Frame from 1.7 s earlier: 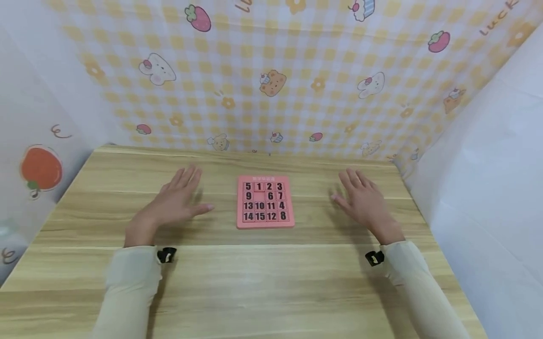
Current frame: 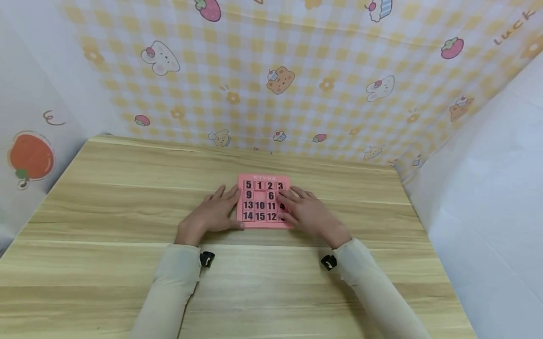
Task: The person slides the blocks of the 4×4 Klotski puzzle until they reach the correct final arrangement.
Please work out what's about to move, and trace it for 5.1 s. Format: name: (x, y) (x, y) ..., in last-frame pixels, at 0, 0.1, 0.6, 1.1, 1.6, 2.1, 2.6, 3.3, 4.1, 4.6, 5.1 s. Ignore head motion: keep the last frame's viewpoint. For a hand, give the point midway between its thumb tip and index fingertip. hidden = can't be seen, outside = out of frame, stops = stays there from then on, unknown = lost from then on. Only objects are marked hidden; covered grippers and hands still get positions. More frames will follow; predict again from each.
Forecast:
pink number 6 tile: (271, 196) (271, 196) (271, 196) (270, 195) (269, 195) (267, 194) (265, 194) (263, 194) stops
right hand: (275, 206) (273, 206) (270, 208) (268, 207) (265, 207) (261, 207) (259, 206) (262, 206) (258, 207) (265, 204) (283, 202)

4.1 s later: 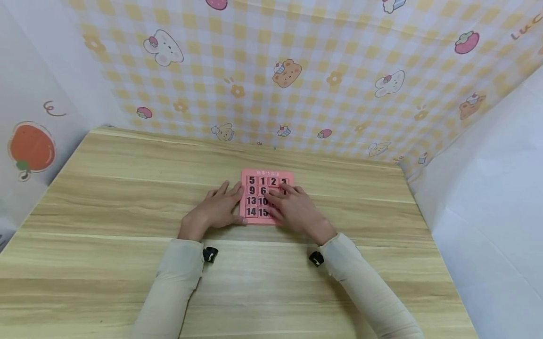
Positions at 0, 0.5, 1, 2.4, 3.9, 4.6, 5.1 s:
pink number 7 tile: (285, 192) (285, 192) (285, 192) (279, 191) (274, 191) stops
right hand: (262, 203) (268, 201) (287, 198) (277, 202) (275, 199) (284, 210) (283, 214)

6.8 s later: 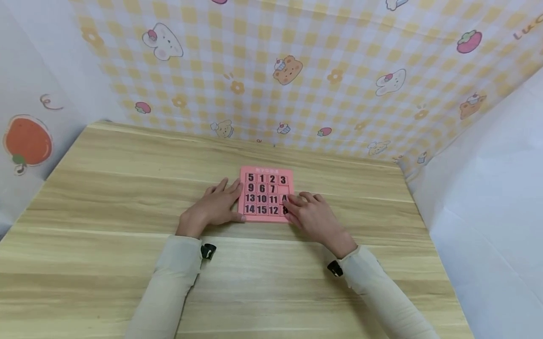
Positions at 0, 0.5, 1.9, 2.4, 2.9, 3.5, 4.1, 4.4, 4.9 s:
right hand: (282, 211) (280, 209) (279, 200) (277, 204) (277, 204) (280, 218) (279, 224) stops

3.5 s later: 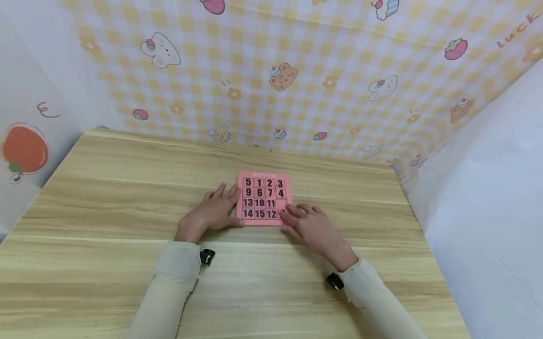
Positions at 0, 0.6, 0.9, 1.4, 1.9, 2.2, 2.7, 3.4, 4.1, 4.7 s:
pink number 8 tile: (283, 214) (283, 214) (283, 214) (283, 213) (283, 211) (282, 210) (282, 208) (282, 205) stops

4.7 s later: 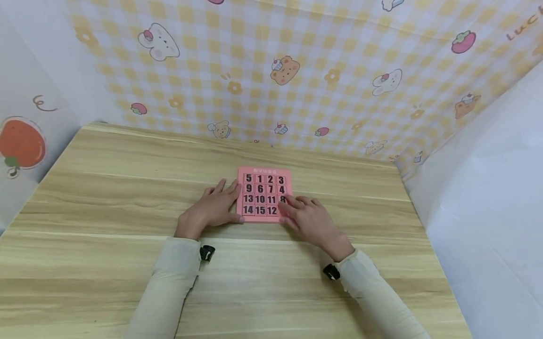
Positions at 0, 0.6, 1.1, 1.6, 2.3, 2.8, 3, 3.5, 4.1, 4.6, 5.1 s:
right hand: (277, 212) (272, 220) (269, 225) (269, 225) unknown

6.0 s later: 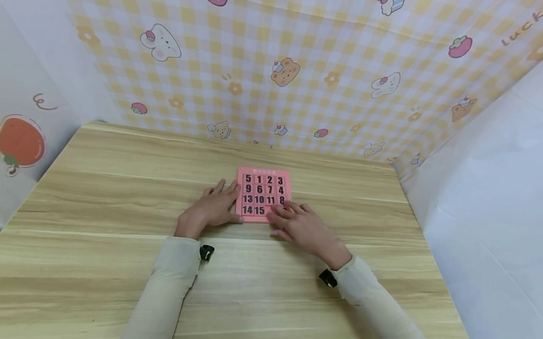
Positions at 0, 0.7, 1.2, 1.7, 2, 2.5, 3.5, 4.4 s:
right hand: (267, 224) (257, 225) (254, 226) (254, 225) (255, 225) (256, 225) (259, 225) (262, 225)

